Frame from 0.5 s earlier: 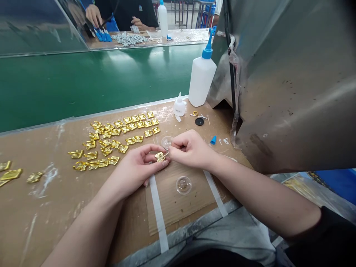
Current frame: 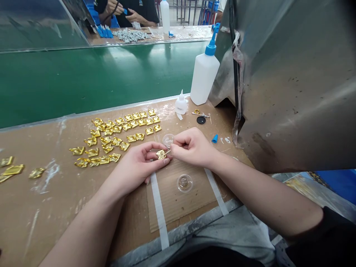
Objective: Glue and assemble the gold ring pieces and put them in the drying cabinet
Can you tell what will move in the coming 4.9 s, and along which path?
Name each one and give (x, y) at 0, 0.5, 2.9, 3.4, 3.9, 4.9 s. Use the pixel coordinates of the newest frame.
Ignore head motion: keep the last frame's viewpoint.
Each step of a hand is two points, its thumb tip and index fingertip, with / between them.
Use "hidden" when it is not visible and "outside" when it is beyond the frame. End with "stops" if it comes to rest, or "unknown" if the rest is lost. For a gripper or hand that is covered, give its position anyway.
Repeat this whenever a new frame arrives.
gold square ring top: (161, 154) (161, 155) hidden hidden (174, 194) (153, 139)

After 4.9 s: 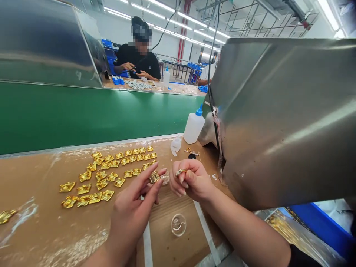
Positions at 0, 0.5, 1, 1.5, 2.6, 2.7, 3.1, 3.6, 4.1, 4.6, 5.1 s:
gold open ring band: (181, 172) (162, 175) (160, 177) (159, 176) (158, 178) (157, 177) (158, 178) (158, 179) (159, 180) (159, 180) (160, 183)
left hand: (160, 182)/(155, 164) (158, 183)/(159, 167) (157, 183)/(159, 167) (157, 184)/(159, 169) (154, 186)/(159, 170) stops
right hand: (186, 177)/(183, 184) (165, 172)/(162, 182) (161, 174)/(161, 185) (160, 174)/(161, 185) (155, 180)/(162, 187) (156, 179)/(162, 187) (156, 182)/(161, 183) (166, 180)/(159, 182) (166, 193)/(159, 183) (166, 191)/(161, 184) (166, 190)/(162, 186)

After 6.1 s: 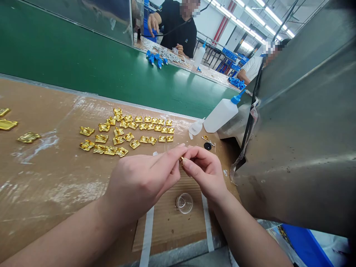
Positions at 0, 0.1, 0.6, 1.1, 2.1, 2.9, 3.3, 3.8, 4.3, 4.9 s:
gold square ring top: hidden hidden (176, 151) (177, 160) (187, 164) (185, 167) (183, 165) (184, 163) (181, 162) (195, 161)
gold open ring band: (181, 159) (183, 159) (178, 155) (170, 160) (183, 171) (184, 175) (182, 173) (184, 170) (177, 159) (192, 160)
left hand: (179, 162)/(186, 150) (179, 163)/(187, 150) (178, 156)/(185, 150) (177, 160)/(186, 159) (177, 166)/(179, 161) (169, 172)/(185, 164) (168, 171)/(180, 163) (171, 167)/(180, 157) (183, 159)/(169, 139) (174, 166)/(178, 161)
right hand: (180, 163)/(184, 166) (180, 162)/(185, 166) (189, 162)/(187, 163) (190, 181)/(200, 166) (195, 177)/(198, 162) (188, 176)/(196, 162) (190, 173)/(191, 159) (195, 167)/(193, 159) (185, 177)/(184, 154) (196, 172)/(191, 155)

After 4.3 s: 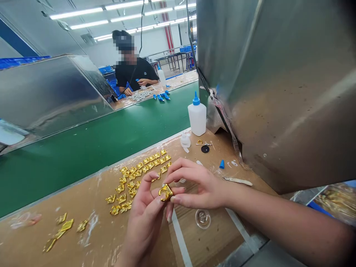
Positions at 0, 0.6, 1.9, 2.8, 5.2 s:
gold square ring top: (167, 193) (172, 188) (170, 212) (171, 215) hidden
gold open ring band: (162, 193) (169, 189) (168, 202) (171, 206) hidden
left hand: (166, 191)/(156, 176) (170, 196)/(158, 198) (168, 213)/(169, 209) (170, 215)/(168, 212) unknown
right hand: (172, 205)/(164, 187) (173, 200)/(170, 184) (176, 221)/(173, 208) (178, 224)/(175, 215) unknown

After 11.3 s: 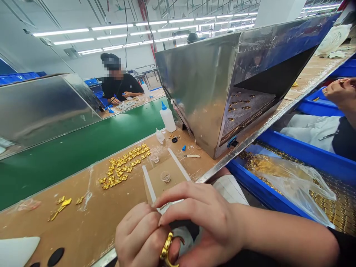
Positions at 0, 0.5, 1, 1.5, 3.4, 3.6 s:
gold square ring top: (166, 246) (176, 249) (178, 225) (176, 229) (179, 218) (181, 218)
gold open ring band: (172, 256) (185, 250) (182, 237) (181, 241) (181, 228) (182, 229)
left hand: (180, 233)/(168, 245) (190, 239)/(177, 244) (188, 229)/(181, 227) (185, 230)/(184, 228) unknown
right hand: outside/(160, 223) outside/(142, 218) outside/(159, 195) outside/(159, 213) outside/(163, 225) (187, 257)/(165, 226)

